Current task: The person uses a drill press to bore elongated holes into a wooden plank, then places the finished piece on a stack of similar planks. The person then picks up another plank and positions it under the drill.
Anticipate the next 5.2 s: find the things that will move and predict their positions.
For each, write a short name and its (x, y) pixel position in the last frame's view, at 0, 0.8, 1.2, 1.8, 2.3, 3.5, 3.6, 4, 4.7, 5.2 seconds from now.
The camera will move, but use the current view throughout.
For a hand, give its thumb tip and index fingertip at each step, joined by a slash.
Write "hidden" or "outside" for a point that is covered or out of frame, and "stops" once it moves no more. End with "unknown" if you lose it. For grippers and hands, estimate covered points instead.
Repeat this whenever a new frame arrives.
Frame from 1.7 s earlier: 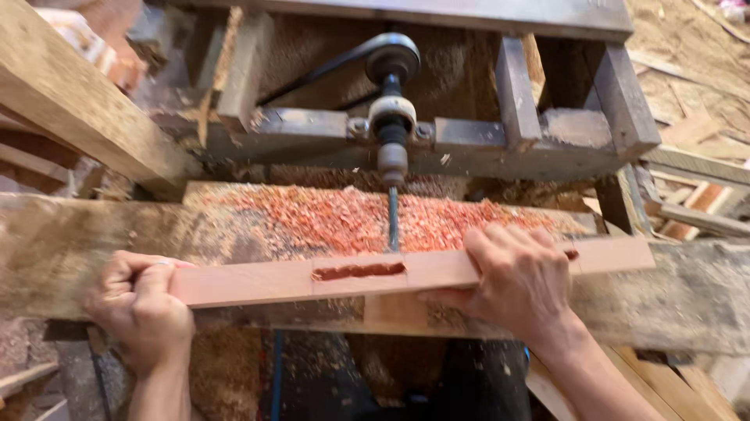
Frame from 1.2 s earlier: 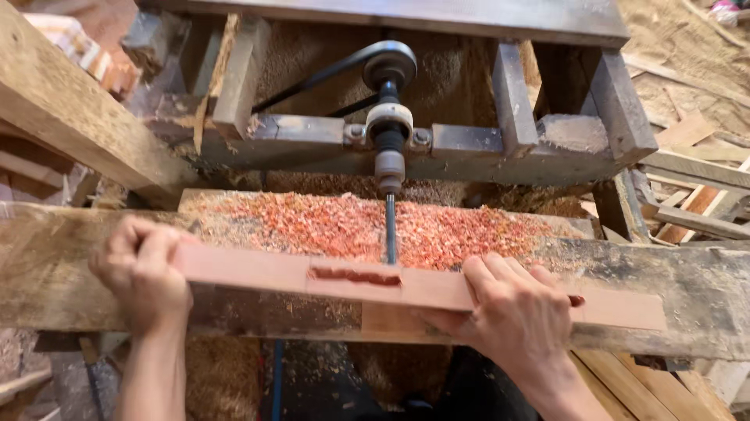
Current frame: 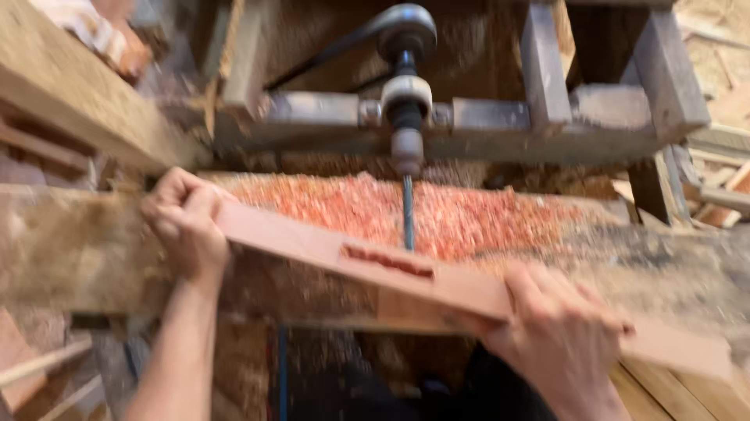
pinkish wooden plank with slots: (439, 283) (450, 299) (471, 278) (477, 262) (433, 261) (435, 264) (438, 262) (423, 265) (435, 308) (433, 344)
left hand: (200, 189)/(210, 201) (215, 198)/(221, 213) (224, 214)/(230, 231) (232, 266)/(244, 274) (185, 267)/(195, 278) (355, 293)/(289, 275) (358, 293)/(288, 272) (338, 290)/(265, 273) (323, 311)/(282, 291) (299, 336)/(286, 318)
right hand: (448, 308)/(511, 284) (465, 313)/(513, 274) (496, 311)/(545, 286) (505, 276)/(562, 242) (460, 280)/(521, 247) (431, 290)/(500, 258) (431, 296)/(498, 263) (417, 300)/(481, 266) (445, 335)/(493, 299) (475, 349)/(494, 327)

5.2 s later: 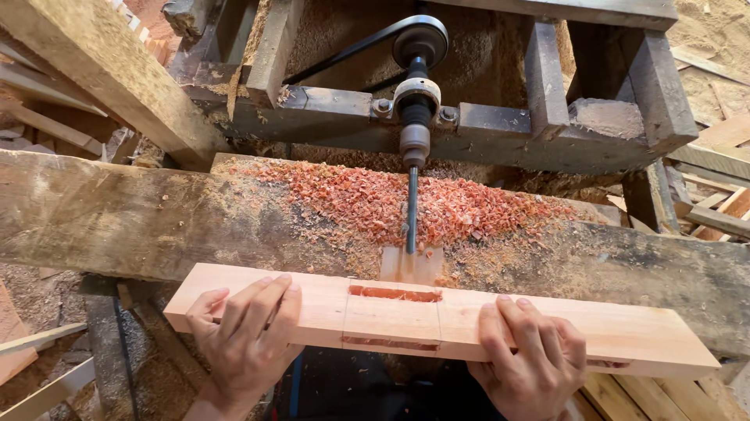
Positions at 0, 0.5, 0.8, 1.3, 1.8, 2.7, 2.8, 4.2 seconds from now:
pinkish wooden plank with slots: (431, 322) (430, 327) (439, 295) (451, 260) (439, 255) (441, 260) (441, 259) (470, 255)
left hand: (307, 307)/(297, 289) (305, 312)/(298, 306) (327, 286)/(301, 255) (361, 260)/(308, 230) (352, 261)/(309, 232) (341, 246)/(303, 219) (339, 255)/(299, 221) (323, 266)/(272, 237)
right hand: (470, 329)/(488, 310) (465, 341)/(486, 320) (450, 318)/(501, 302) (438, 285)/(496, 254) (442, 285)/(494, 254) (433, 294)/(489, 262) (437, 291)/(490, 258) (473, 277)/(533, 250)

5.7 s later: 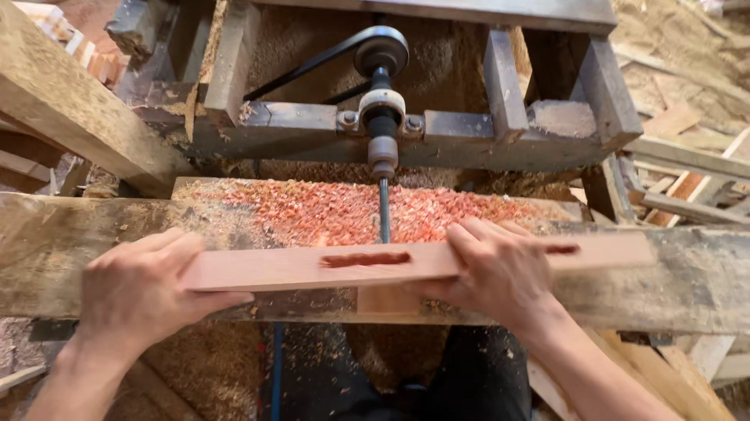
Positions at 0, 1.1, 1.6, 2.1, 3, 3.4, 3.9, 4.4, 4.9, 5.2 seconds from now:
pinkish wooden plank with slots: (404, 263) (405, 260) (456, 273) (421, 326) (421, 307) (442, 313) (427, 292) (444, 311) (446, 338) (416, 363)
left hand: (256, 287)/(206, 267) (247, 286)/(184, 267) (307, 294)/(253, 264) (259, 333)/(248, 313) (233, 315)/(212, 285) (249, 313)/(243, 283) (253, 298)/(249, 276) (256, 370)/(195, 289) (299, 325)/(313, 259) (339, 363)/(335, 291)
right hand: (417, 290)/(466, 257) (400, 284)/(453, 255) (463, 296)/(510, 253) (467, 339)/(480, 313) (474, 330)/(495, 298) (483, 321)/(491, 296) (483, 302)/(499, 274) (496, 346)/(515, 312) (552, 373)/(612, 356) (538, 414)/(578, 387)

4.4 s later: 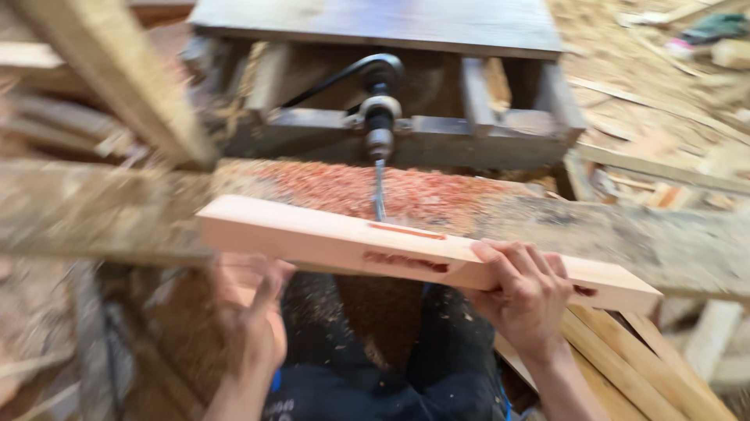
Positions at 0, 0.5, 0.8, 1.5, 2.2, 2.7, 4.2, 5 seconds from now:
pinkish wooden plank with slots: (428, 255) (425, 261) (402, 280) (421, 274) (385, 292) (400, 252) (720, 290) outside
left hand: (284, 274)/(240, 228) (316, 241)/(327, 213) (344, 260)/(343, 229) (330, 230)/(347, 226) (305, 271)/(314, 232) (322, 221)/(394, 200) (700, 241)/(675, 228) outside
right hand: (470, 284)/(481, 248) (508, 289)/(546, 264) (502, 328)/(539, 316) (534, 357)/(581, 310) (535, 341)/(592, 328) (576, 336)/(625, 319) outside outside

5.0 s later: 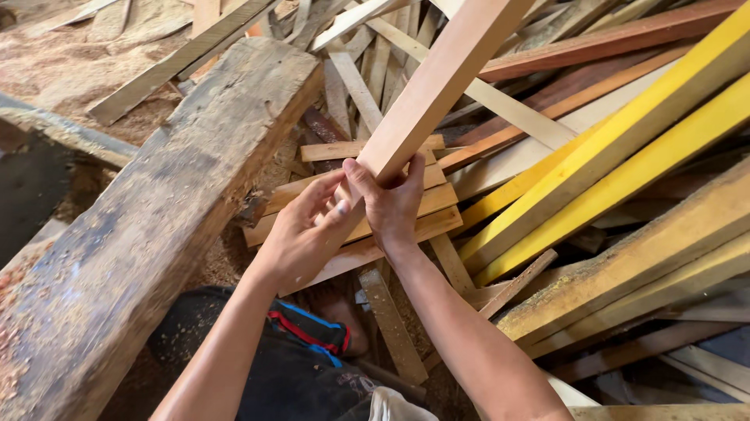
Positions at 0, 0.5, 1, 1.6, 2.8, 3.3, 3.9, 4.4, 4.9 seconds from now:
pinkish wooden plank with slots: (404, 123) (392, 211) (374, 255) (363, 254) (363, 246) (368, 244) stops
left hand: (346, 204)/(346, 177) (285, 205)/(309, 197) (246, 252)/(246, 272) (243, 266)/(272, 261) (233, 262)/(263, 278) (238, 260)/(285, 268) (241, 262)/(275, 272) (243, 260)/(277, 271) (251, 242)/(280, 259)
right hand: (351, 163)/(391, 147) (414, 233)/(431, 203) (383, 269)/(366, 240) (370, 262)/(348, 234) (363, 257)/(363, 224) (377, 250)/(369, 218) (370, 256)/(360, 224) (372, 257)/(359, 224) (346, 250)/(345, 220)

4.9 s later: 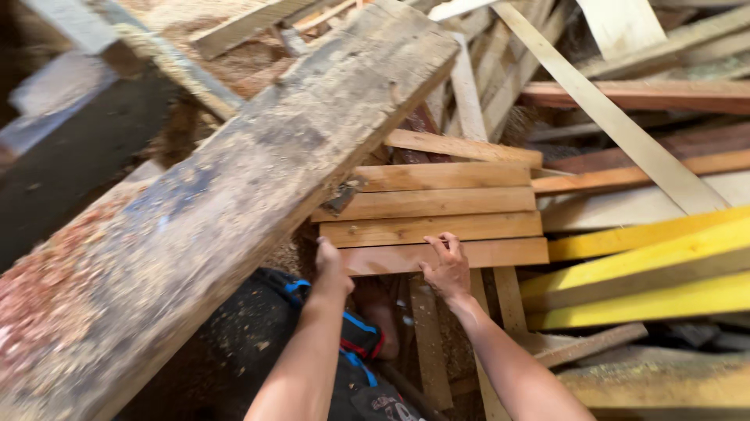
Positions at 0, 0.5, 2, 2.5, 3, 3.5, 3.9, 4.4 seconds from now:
pinkish wooden plank with slots: (441, 255) (303, 338) hidden hidden hidden hidden hidden hidden
left hand: (319, 222)/(339, 243) (167, 328)/(200, 278) outside outside outside outside outside outside
right hand: (413, 257)/(421, 226) (261, 272)/(261, 243) outside outside outside outside outside outside

